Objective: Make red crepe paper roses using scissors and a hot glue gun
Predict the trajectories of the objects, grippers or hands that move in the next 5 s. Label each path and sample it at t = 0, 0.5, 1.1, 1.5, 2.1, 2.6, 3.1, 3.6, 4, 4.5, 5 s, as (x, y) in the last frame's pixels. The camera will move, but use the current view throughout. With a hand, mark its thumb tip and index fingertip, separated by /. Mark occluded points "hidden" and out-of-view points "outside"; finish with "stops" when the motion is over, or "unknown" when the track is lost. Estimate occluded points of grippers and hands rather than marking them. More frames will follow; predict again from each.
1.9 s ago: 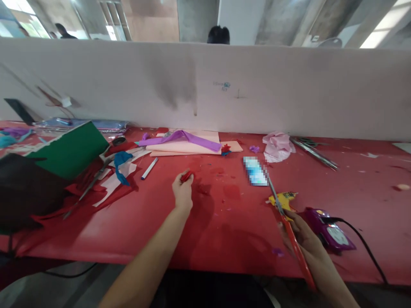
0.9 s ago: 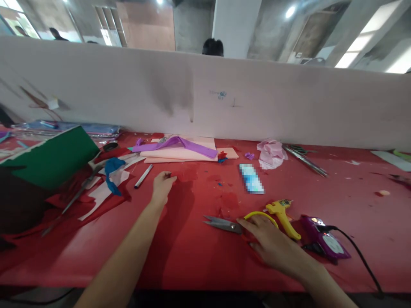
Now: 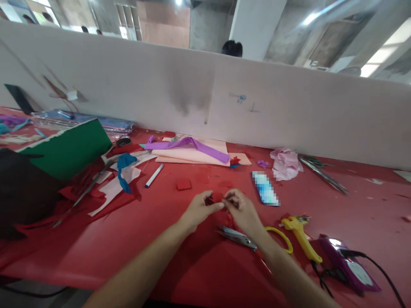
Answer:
scissors with red and yellow handles: (256, 244) (255, 240) (272, 206) (256, 205) (235, 204) (229, 202) (245, 194) stops
stack of red crepe paper petals: (184, 185) (200, 176) (196, 168) (191, 184) (186, 179) (181, 174) (183, 184) stops
red crepe paper petal: hidden hidden hidden hidden hidden hidden (207, 187) (212, 193) (207, 189) (216, 192) (211, 192)
left hand: (222, 203)/(220, 198) (204, 181)/(203, 177) (200, 175)/(200, 168) (197, 184)/(200, 175) unknown
right hand: (225, 198)/(227, 198) (290, 265)/(265, 236) (274, 218)/(273, 199) unknown

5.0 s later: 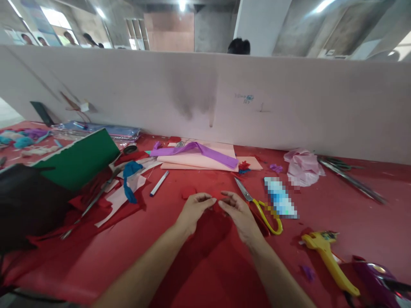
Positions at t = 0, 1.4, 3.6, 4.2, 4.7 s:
left hand: (217, 199)/(215, 202) (217, 202)/(218, 206) (170, 176)/(172, 176) (229, 219)/(224, 215) (227, 228)/(228, 219)

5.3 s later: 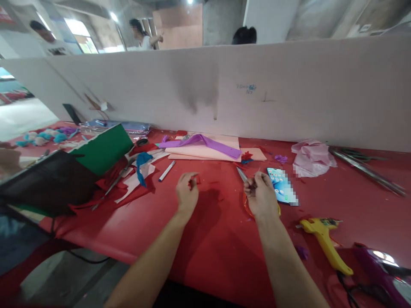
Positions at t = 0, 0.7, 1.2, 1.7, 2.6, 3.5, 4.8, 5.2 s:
red crepe paper petal: hidden hidden hidden (195, 185) (212, 186) (216, 186) stops
thin short wire: (253, 180) (238, 177) (228, 180) (224, 181) hidden hidden (230, 182) (229, 182)
left hand: (194, 181)/(198, 176) (192, 180)/(190, 175) (189, 178)/(190, 177) (189, 177)/(190, 177) (214, 189)/(210, 186) (211, 191)/(210, 184) (193, 182)/(194, 177) (191, 180)/(191, 175)
right hand: (255, 170)/(256, 178) (235, 179)/(237, 180) (227, 182)/(229, 183) (218, 185)/(220, 187) (217, 186)/(220, 185) (221, 183)/(224, 184) (220, 184)/(223, 188) (221, 186)/(223, 189)

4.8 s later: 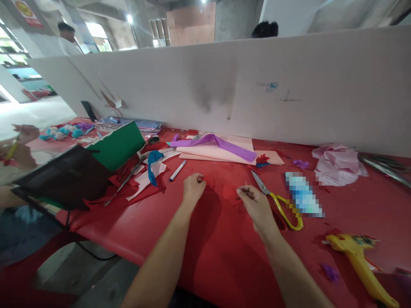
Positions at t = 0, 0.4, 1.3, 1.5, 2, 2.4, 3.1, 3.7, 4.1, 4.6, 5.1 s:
yellow hot glue gun: (356, 259) (356, 259) (356, 259) (356, 259) (356, 259) (356, 259) (357, 253) (320, 262) (287, 269) (275, 269) (270, 263)
red crepe paper petal: (230, 192) (230, 192) (232, 194) (232, 194) (232, 194) (225, 189) (232, 201) (233, 236) (231, 237) stops
left hand: (204, 184)/(205, 179) (203, 182)/(202, 176) (211, 180)/(206, 182) (212, 181)/(208, 183) (216, 181)/(211, 183) (226, 190)/(222, 190) (238, 201)/(234, 199) (232, 229)/(231, 233) (225, 230)/(232, 225) (221, 251)/(231, 241) (221, 252)/(231, 243)
right hand: (236, 189)/(238, 192) (236, 190)/(237, 193) (251, 202)/(250, 203) (265, 203)/(268, 195) (232, 196)/(232, 185) (280, 217)/(273, 201) (359, 267)/(360, 257) unknown

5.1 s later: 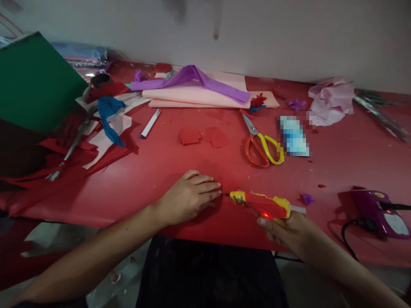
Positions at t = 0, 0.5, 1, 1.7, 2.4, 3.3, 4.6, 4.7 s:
yellow hot glue gun: (265, 205) (267, 202) (265, 205) (273, 198) (274, 194) (327, 193) (315, 190) (315, 190)
red crepe paper petal: (223, 192) (223, 192) (223, 192) (223, 192) (223, 192) (227, 188) (226, 156) (224, 156)
left hand: (213, 203)/(223, 194) (212, 203)/(222, 194) (213, 204)/(223, 194) (213, 203)/(223, 195) (214, 204)/(223, 194) (214, 194)/(224, 190) (223, 149)/(223, 150) (221, 149)/(219, 150)
right hand: (257, 217)/(272, 237) (259, 213)/(275, 233) (256, 216)/(275, 239) (264, 208)/(276, 225) (266, 205)/(284, 227) (309, 198)/(318, 199) (227, 152)/(222, 154) (226, 150)/(221, 152)

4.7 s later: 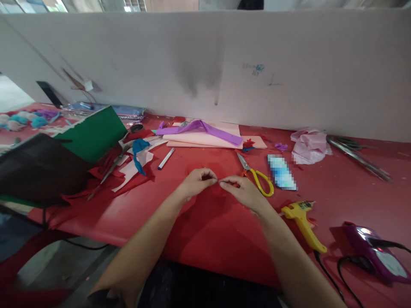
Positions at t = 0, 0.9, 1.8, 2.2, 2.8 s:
red crepe paper petal: (218, 186) (214, 182) (212, 173) (216, 180) (218, 181)
left hand: (217, 180)/(217, 181) (208, 181)/(208, 182) (206, 172)/(208, 169) (212, 177)/(215, 170) (215, 180)/(218, 172)
right hand: (222, 181)/(219, 183) (230, 189)/(228, 191) (232, 179)/(230, 181) (228, 181)/(227, 184) (228, 180)/(226, 181)

